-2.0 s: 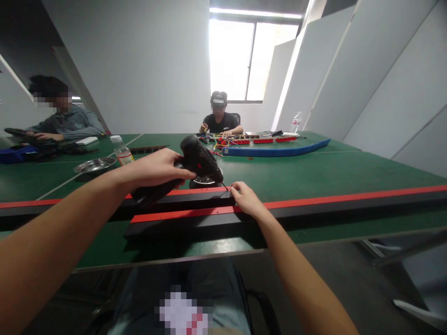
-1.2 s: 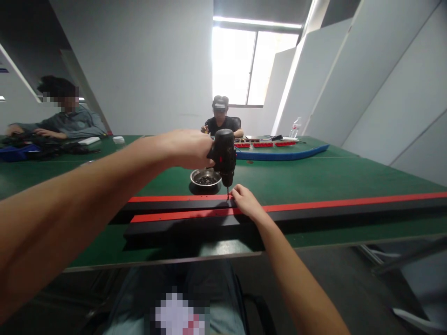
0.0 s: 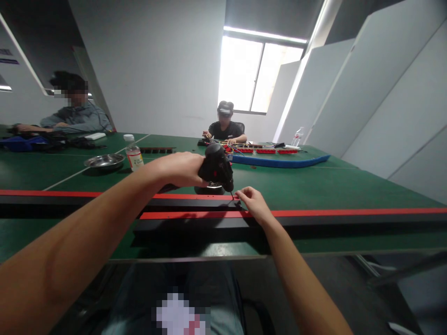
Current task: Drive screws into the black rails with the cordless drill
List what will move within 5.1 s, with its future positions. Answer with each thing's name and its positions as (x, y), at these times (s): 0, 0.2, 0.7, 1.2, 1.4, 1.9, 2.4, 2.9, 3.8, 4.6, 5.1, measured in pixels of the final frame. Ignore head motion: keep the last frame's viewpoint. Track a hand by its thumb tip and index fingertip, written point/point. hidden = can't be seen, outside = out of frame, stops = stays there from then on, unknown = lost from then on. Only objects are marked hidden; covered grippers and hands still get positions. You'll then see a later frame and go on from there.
black cordless drill: (215, 165) (189, 177) (156, 183) (160, 184) (158, 184) (160, 185) (166, 187) (167, 188) (168, 188) (147, 170) (180, 153)
small black screw: hidden hidden hidden hidden hidden (219, 180) (226, 187) (228, 187) (225, 187) (192, 194) (193, 198)
left hand: (210, 186)/(209, 179) (193, 195)/(187, 198) (168, 193)/(169, 201) (170, 196)/(171, 203) (168, 195)/(169, 201) (169, 198)/(169, 202) (171, 204)/(171, 211) (171, 206)/(171, 212) (173, 206)/(173, 213) (148, 191)/(141, 195) (171, 171)/(164, 163)
right hand: (236, 192)/(239, 196) (239, 191)/(239, 193) (216, 179)/(219, 180) unknown

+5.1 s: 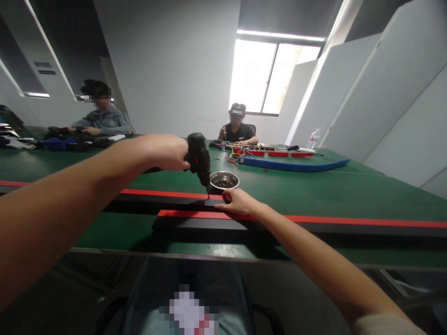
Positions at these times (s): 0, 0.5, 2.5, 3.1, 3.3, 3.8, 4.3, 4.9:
black cordless drill: (198, 155) (211, 154) (182, 180) (182, 181) (183, 182) (189, 184) stops
small black screw: hidden hidden hidden hidden (228, 185) (246, 187) stops
left hand: (189, 172)/(182, 164) (197, 166)/(196, 154) (187, 196)/(185, 196) (188, 197)/(187, 197) (189, 198)/(187, 199) (191, 202)/(188, 203) (192, 205)/(189, 206) (191, 207)/(190, 208)

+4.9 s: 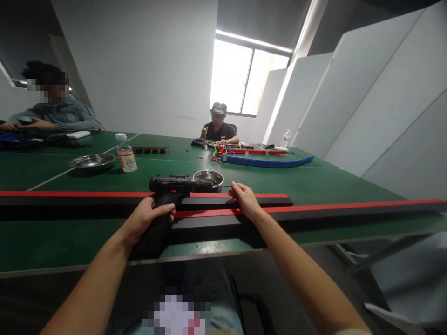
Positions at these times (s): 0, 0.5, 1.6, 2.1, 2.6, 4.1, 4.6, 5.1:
black cordless drill: (172, 186) (172, 187) hidden (223, 152) (212, 154) (162, 180) stops
small black screw: (230, 185) (231, 187) hidden (216, 197) (215, 198) hidden hidden hidden
right hand: (232, 182)/(231, 193) (231, 183)/(230, 194) (223, 191)/(224, 197) (222, 192)/(224, 197) (212, 202)/(212, 204) (239, 187)/(242, 189) unknown

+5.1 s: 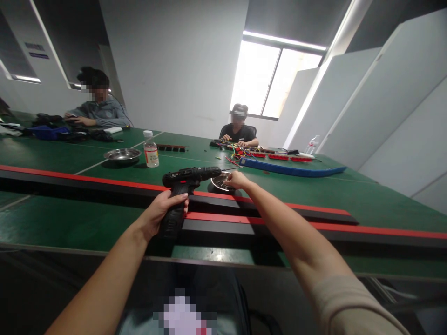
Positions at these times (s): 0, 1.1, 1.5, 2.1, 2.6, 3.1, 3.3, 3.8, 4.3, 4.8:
black cordless drill: (184, 179) (192, 187) (193, 187) (192, 188) (194, 185) (196, 163) (202, 159) (224, 154) (233, 157) (239, 156)
small black screw: hidden (254, 193) (252, 194) (251, 195) (251, 195) (230, 197) (232, 199) (235, 200) (232, 202) (230, 203)
left hand: (191, 196)/(188, 199) (191, 210)/(189, 209) (192, 211)/(190, 209) (192, 210)/(189, 209) (193, 205)/(190, 207) (194, 180)/(188, 173) (197, 178)/(192, 171) (210, 168)/(209, 166) (223, 170)/(224, 166) (224, 168)/(230, 154)
right hand: (223, 185)/(228, 185) (255, 191)/(256, 203) (253, 191)/(253, 204) (252, 192)/(253, 204) (251, 192)/(251, 204) (249, 194)/(250, 202) (249, 194)/(249, 201) (248, 194)/(249, 203) (246, 195)/(249, 204) (239, 201)/(239, 206)

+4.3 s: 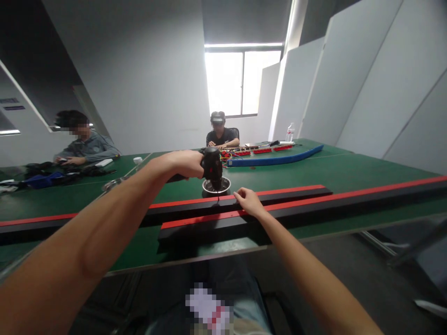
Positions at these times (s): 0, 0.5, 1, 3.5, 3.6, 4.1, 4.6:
black cordless drill: (212, 165) (217, 163) (213, 162) (174, 192) (174, 192) (182, 193) (189, 194)
small black screw: hidden hidden hidden hidden hidden (233, 190) (242, 186)
left hand: (205, 178)/(207, 174) (207, 175)/(210, 162) (204, 173)/(203, 166) (184, 198)/(183, 201) (184, 198)/(183, 201) (190, 204)/(189, 206) (193, 209)/(192, 212)
right hand: (234, 193)/(238, 200) (229, 199)/(231, 203) (225, 205)/(225, 207) (212, 189)/(215, 188) (212, 185)/(216, 186) (232, 189)/(233, 196) (242, 185)/(243, 191)

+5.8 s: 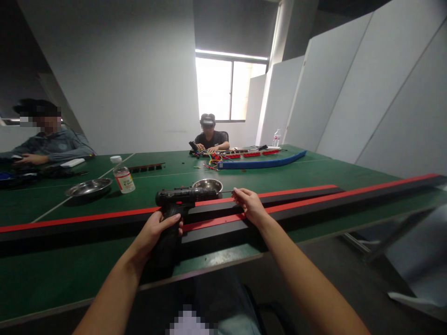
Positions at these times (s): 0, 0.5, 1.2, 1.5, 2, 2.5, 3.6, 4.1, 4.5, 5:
black cordless drill: (178, 197) (178, 197) (180, 194) (180, 176) (177, 171) (195, 161) (172, 176) (127, 194) (143, 194) (151, 198)
long black rail with red strip: (199, 207) (199, 207) (199, 207) (199, 207) (199, 207) (199, 207) (199, 207) (175, 213) (181, 212) (186, 211)
small black screw: (233, 191) (233, 191) (235, 191) (232, 194) (204, 205) (203, 205) hidden hidden hidden hidden
left hand: (182, 215)/(181, 220) (182, 216)/(182, 220) (185, 212)/(181, 211) (179, 196)/(176, 187) (168, 190)/(174, 176) (184, 175)/(186, 163) (163, 196)/(159, 192) (148, 200)/(143, 206) (159, 201)/(158, 209) (165, 207)/(165, 213)
right hand: (234, 189)/(234, 195) (233, 190)/(234, 194) (235, 189)/(239, 195) (233, 191)/(234, 198) (228, 194)/(227, 199) (223, 200)/(223, 204) (210, 181)/(212, 187) (195, 221)/(194, 207) (218, 218)/(211, 205) (225, 195)/(224, 189)

